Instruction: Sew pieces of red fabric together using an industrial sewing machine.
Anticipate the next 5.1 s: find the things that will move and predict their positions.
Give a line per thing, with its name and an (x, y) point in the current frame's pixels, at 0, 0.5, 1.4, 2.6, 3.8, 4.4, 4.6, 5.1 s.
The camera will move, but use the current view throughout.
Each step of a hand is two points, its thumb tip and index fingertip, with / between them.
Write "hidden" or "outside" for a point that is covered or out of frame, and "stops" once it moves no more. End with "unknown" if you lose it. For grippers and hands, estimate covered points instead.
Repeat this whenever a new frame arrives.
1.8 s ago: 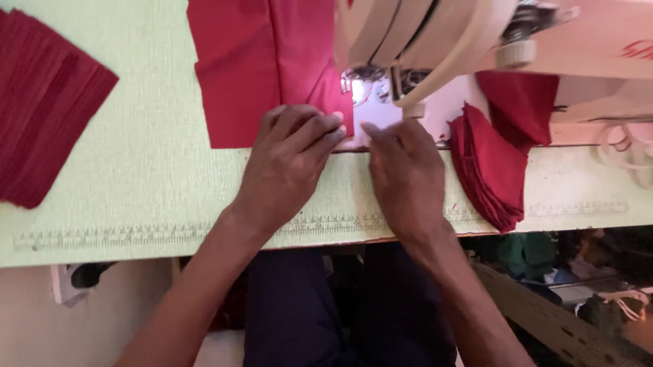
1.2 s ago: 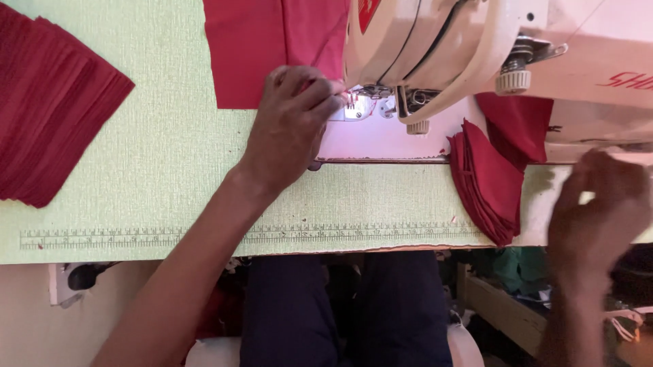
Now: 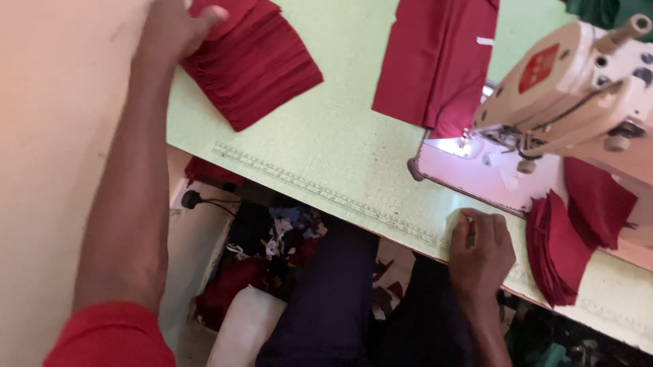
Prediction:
stack of large red fabric panels: (250, 59) (259, 62) (276, 84) (295, 103) stops
long red fabric panel: hidden hidden hidden (380, 184) (403, 221) (419, 215) (419, 215) (416, 219)
small red fabric wedge: hidden hidden hidden hidden hidden (588, 249) (538, 241) (456, 187)
left hand: (231, 20)/(209, 16) (244, 60)/(227, 20) (307, 122)/(295, 107) (385, 183)/(396, 173) (450, 206)/(459, 174) (534, 247)/(529, 223) (545, 251)/(539, 233) (460, 162)/(458, 159)
right hand: (468, 217)/(465, 213) (469, 220)/(465, 214) (464, 210)/(463, 206) (397, 198)/(400, 191) (576, 257)/(583, 258) (601, 256)/(597, 254) (558, 258)/(556, 250) (456, 221)/(469, 211)

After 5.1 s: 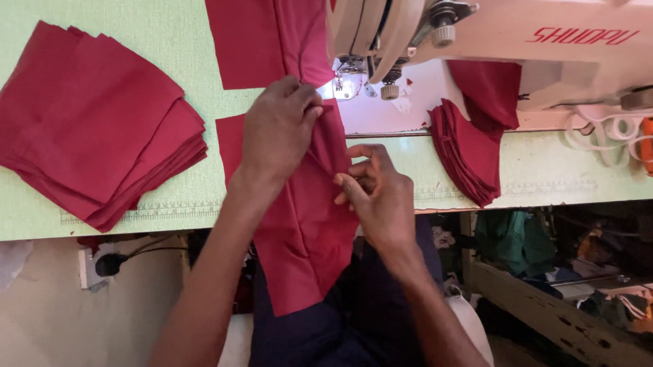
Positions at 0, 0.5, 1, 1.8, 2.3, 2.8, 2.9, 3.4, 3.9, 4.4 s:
long red fabric panel: (291, 199) (286, 197) (286, 201) (275, 193) (276, 187) (278, 186) (277, 186) (271, 150) (281, 124) (264, 111)
small red fabric wedge: (326, 141) (324, 135) (329, 143) (321, 134) (326, 132) (328, 139) (326, 136) (310, 76) (303, 54) (295, 30)
left hand: (322, 112)/(317, 109) (319, 102)/(313, 101) (327, 111)/(326, 111) (338, 147)/(330, 113) (343, 145)/(336, 113) (343, 160)/(338, 124) (342, 159)/(337, 120) (325, 139)/(332, 123) (322, 49)/(325, 15) (317, 137)/(316, 109)
right hand: (338, 177)/(347, 161) (344, 170)/(341, 166) (338, 169)/(337, 159) (370, 119)/(368, 109) (568, 150)/(563, 141) (557, 140)/(567, 129) (551, 136)/(552, 134) (325, 253)/(317, 227) (341, 201)/(331, 192) (408, 113)/(410, 121)

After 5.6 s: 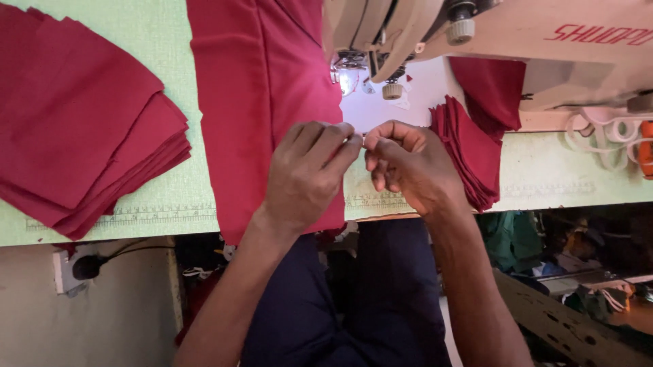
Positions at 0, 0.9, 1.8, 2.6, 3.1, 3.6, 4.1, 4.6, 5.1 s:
long red fabric panel: (270, 102) (270, 101) (273, 68) (268, 74) (268, 74) (268, 74) (268, 74) (268, 74) (264, 83)
small white label: (362, 136) (339, 108) (324, 52) (322, 48) stops
small red fabric wedge: hidden hidden hidden (478, 162) (400, 172) (329, 150) (326, 132) (330, 137) (330, 151)
small red fabric wedge: hidden hidden hidden hidden (439, 165) (404, 158) stops
left hand: (353, 137)/(356, 142) (333, 141)/(337, 118) (315, 73)/(306, 32) (401, 168)/(402, 152) (391, 150)/(398, 145) (340, 115)/(337, 110) (332, 100)/(327, 79) (334, 106)/(331, 85) (338, 136)/(337, 116)
right hand: (372, 145)/(366, 147) (355, 107)/(359, 111) (356, 204)/(355, 189) (460, 161)/(464, 160) (406, 170)/(424, 145) (336, 173)/(340, 174) (338, 156)/(345, 170) (342, 165)/(346, 171) (350, 148)/(343, 140)

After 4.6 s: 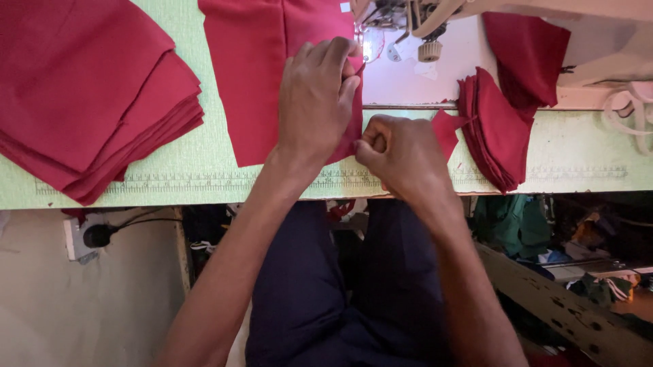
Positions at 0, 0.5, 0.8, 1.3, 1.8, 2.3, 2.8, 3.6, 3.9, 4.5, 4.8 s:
long red fabric panel: (281, 53) (286, 51) (278, 61) (274, 49) (278, 22) (286, 17) outside outside (290, 18) stops
small white label: (345, 7) (345, 7) (345, 7) (344, 6) outside hidden hidden hidden hidden hidden hidden
small red fabric wedge: (351, 117) (352, 132) (348, 143) (348, 136) (349, 103) (346, 79) (342, 44) (348, 17) (340, 50) stops
long red fabric panel: hidden hidden hidden hidden hidden hidden hidden hidden hidden (43, 92) (201, 169)
left hand: (356, 82)/(356, 58) (361, 116)/(361, 93) (357, 135)/(358, 106) (358, 132)/(358, 100) (356, 101)/(361, 71) (342, 129)/(359, 111) (344, 95)/(357, 83) (328, 62)/(352, 63) (184, 79)/(193, 61) (130, 96)/(135, 103) (294, 163)/(294, 164)
right hand: (363, 148)/(366, 154) (372, 129)/(366, 121) (376, 97)/(362, 88) (374, 99)/(367, 84) (386, 97)/(379, 69) (385, 120)/(363, 100) (646, 135)/(652, 147) (359, 195)/(359, 179) (339, 176)/(333, 169) (340, 177)/(335, 173) (306, 181)/(309, 139)

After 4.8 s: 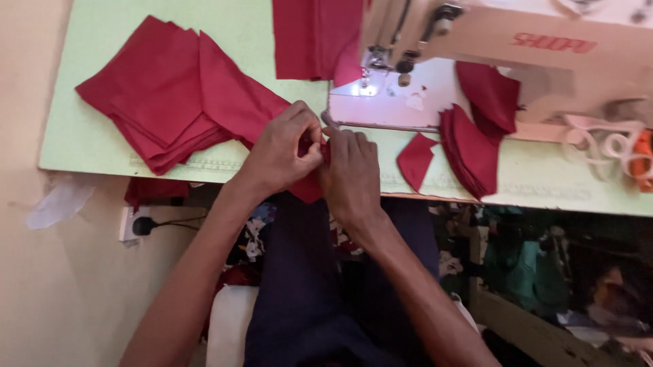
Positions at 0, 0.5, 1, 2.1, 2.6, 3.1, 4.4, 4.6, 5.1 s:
small red fabric wedge: (415, 160) (415, 160) (415, 160) (391, 165) (362, 150) (367, 131) (367, 131) (371, 129) (371, 124)
long red fabric panel: (255, 114) (288, 198) (323, 165) (341, 139) (341, 139) (340, 160) (328, 163) stops
left hand: (311, 145)/(311, 142) (261, 81)/(280, 76) (355, 141)/(355, 116) (382, 168)/(379, 159) (362, 125)/(357, 125) (365, 104)/(354, 100) (375, 140)/(375, 111) (376, 141)/(376, 109) (376, 140)/(379, 120)
right hand: (318, 167)/(324, 131) (323, 283)/(320, 266) (404, 214)/(409, 212) (396, 179)/(400, 173) (373, 183)/(374, 180) (375, 163)/(377, 162) (431, 120)/(435, 104) (565, 139)/(574, 128) (596, 165)/(594, 156)

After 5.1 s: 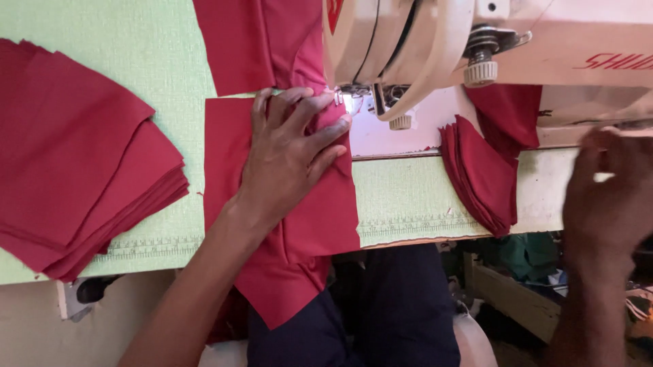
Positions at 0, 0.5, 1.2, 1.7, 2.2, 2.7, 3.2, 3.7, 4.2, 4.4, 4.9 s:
small red fabric wedge: (335, 133) (332, 127) (306, 36) (305, 21) (294, 22) (294, 22) (294, 22) (294, 22) (294, 22) (294, 22) (291, 27)
long red fabric panel: (283, 204) (283, 197) (276, 142) (281, 134) (268, 128) (265, 128) (270, 120) (270, 120) (276, 124) (273, 123) (263, 120)
small white label: hidden hidden hidden hidden hidden hidden (392, 124) (381, 135) (340, 121) (336, 125) (334, 124)
left hand: (344, 145)/(345, 122) (339, 149)/(337, 130) (318, 88)/(319, 49) (316, 93)/(314, 57) (322, 147)/(321, 120) (319, 148)/(320, 121) (374, 134)/(382, 120) (374, 131)/(374, 133) (326, 140)/(332, 133) (331, 146)/(333, 126) (319, 156)/(332, 136)
right hand: (592, 143)/(589, 133) (503, 156)/(500, 147) (342, 216)/(333, 202) (419, 136)/(424, 124) (419, 123)/(428, 126) (390, 120)/(404, 115) (405, 121)/(407, 115) (391, 140)/(391, 128) (357, 125)/(356, 122) (347, 128)/(351, 126) (353, 134)/(347, 127)

